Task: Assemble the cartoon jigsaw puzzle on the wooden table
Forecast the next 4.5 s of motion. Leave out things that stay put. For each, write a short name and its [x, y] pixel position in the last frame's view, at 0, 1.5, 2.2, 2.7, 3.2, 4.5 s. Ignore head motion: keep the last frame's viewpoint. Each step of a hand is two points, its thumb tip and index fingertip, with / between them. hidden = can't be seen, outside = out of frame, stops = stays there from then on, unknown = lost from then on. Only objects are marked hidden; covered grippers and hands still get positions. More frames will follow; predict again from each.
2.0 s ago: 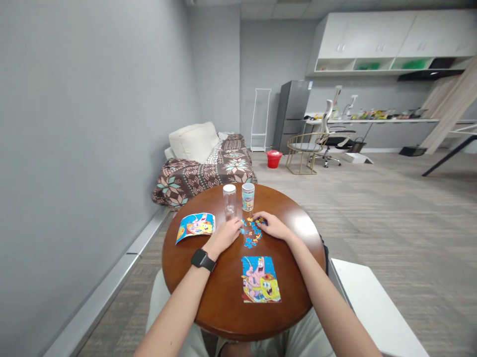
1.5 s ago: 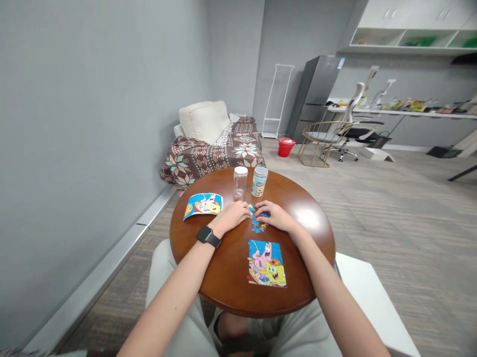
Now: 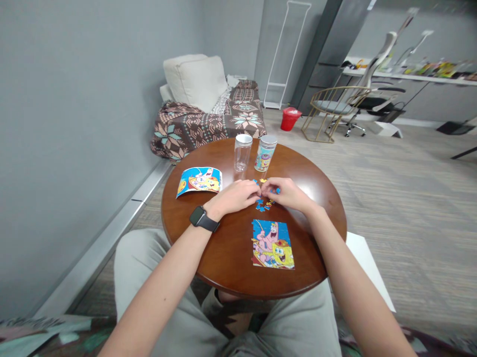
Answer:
partly assembled cartoon jigsaw puzzle: [272, 245] [272, 245] [272, 245] [272, 245] [274, 252] [270, 259]
left hand: [259, 197]/[258, 199] [257, 253]/[260, 251] [254, 248]/[253, 250] [251, 255]/[249, 257] [255, 263]/[254, 254] [252, 245]/[251, 246]
right hand: [267, 194]/[262, 194] [272, 248]/[267, 250] [273, 249]/[270, 253] [272, 249]/[268, 251] [272, 259]/[265, 256] [269, 271]/[264, 245]

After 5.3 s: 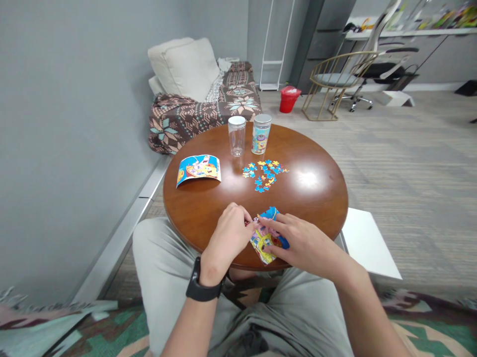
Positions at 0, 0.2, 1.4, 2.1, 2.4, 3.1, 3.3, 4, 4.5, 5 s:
partly assembled cartoon jigsaw puzzle: [269, 235] [269, 235] [272, 238] [271, 234] [268, 226] stops
red jigsaw piece: hidden hidden [246, 224] [248, 234] [245, 232] [251, 236] [251, 236] [254, 238] [253, 238] [256, 241]
left hand: [252, 222]/[251, 225] [251, 221]/[251, 226] [243, 237]/[250, 232] [244, 242]/[253, 237] [245, 237]/[251, 231] [250, 233]/[250, 237] [252, 233]/[252, 237] [252, 241]/[257, 238] [252, 241]/[256, 236] [255, 245]/[258, 240]
right hand: [267, 246]/[258, 222] [268, 247]/[259, 223] [260, 218]/[261, 220] [277, 248]/[263, 237] [280, 233]/[268, 231] [275, 215]/[278, 220] [274, 215]/[268, 210] [272, 217]/[271, 214] stops

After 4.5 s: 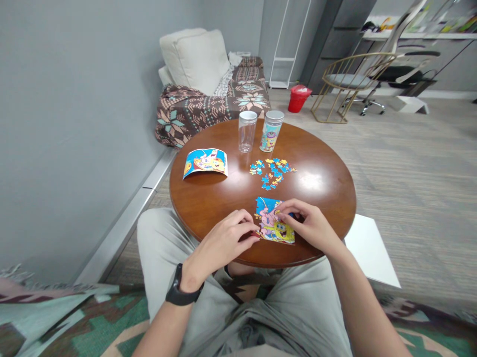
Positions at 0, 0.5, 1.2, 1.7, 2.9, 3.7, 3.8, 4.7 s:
left hand: [258, 237]/[261, 233] [260, 241]/[262, 237] [259, 244]/[261, 241] [257, 240]/[257, 236] [251, 217]/[251, 223] [257, 242]/[262, 239] stops
right hand: [278, 215]/[277, 213] [279, 215]/[277, 213] [279, 215]/[277, 213] [279, 215]/[279, 217] [259, 219]/[255, 217] [263, 217]/[260, 220] [263, 217]/[260, 222] [264, 215]/[252, 215]

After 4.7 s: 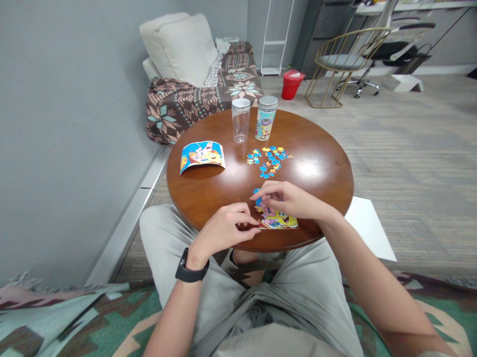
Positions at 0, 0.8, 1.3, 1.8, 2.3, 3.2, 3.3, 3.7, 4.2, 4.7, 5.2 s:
pink and yellow jigsaw piece: hidden [247, 214] [251, 206] [257, 205] [257, 206] [256, 206] [257, 206] [256, 204] [258, 205] [259, 210] [261, 209]
left hand: [258, 229]/[261, 226] [245, 217]/[249, 216] [255, 211]/[251, 211] [260, 203]/[261, 199] [258, 205]/[259, 200] [259, 206]/[251, 201] [258, 206]/[251, 200] [259, 206]/[254, 202] [261, 210]/[259, 212] stops
right hand: [264, 202]/[252, 203] [273, 192]/[266, 194] [268, 201]/[260, 201] [263, 204]/[257, 202] [264, 204]/[253, 203] [261, 213]/[251, 202] [261, 213]/[252, 202] [264, 206]/[260, 203] [266, 200]/[262, 202] [265, 202]/[259, 205] [265, 202]/[256, 206]

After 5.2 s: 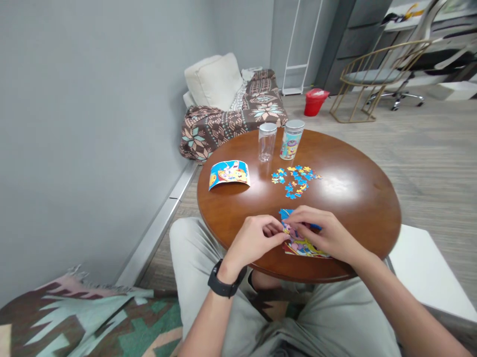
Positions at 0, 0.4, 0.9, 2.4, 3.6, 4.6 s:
left hand: [288, 236]/[285, 235] [287, 231]/[281, 225] [287, 232]/[281, 226] [281, 228]/[279, 225] [282, 228]/[279, 225] [286, 228]/[284, 228]
right hand: [292, 225]/[282, 228] [295, 222]/[279, 222] [290, 225]/[280, 225] [305, 204]/[299, 202] [297, 216]/[289, 215] [292, 228]/[284, 220]

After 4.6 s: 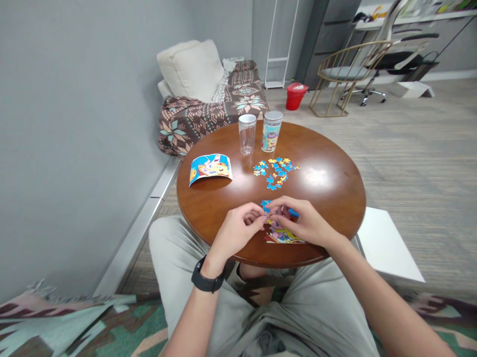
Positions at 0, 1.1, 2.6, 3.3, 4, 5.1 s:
left hand: [268, 219]/[266, 219] [264, 215]/[260, 216] [272, 226]/[260, 216] [271, 226]/[260, 215] [265, 215]/[255, 212] [268, 222]/[259, 215]
right hand: [273, 218]/[266, 211] [275, 219]/[269, 216] [273, 218]/[266, 215] [276, 215]/[264, 215] [270, 226]/[271, 224] [268, 229]/[269, 221]

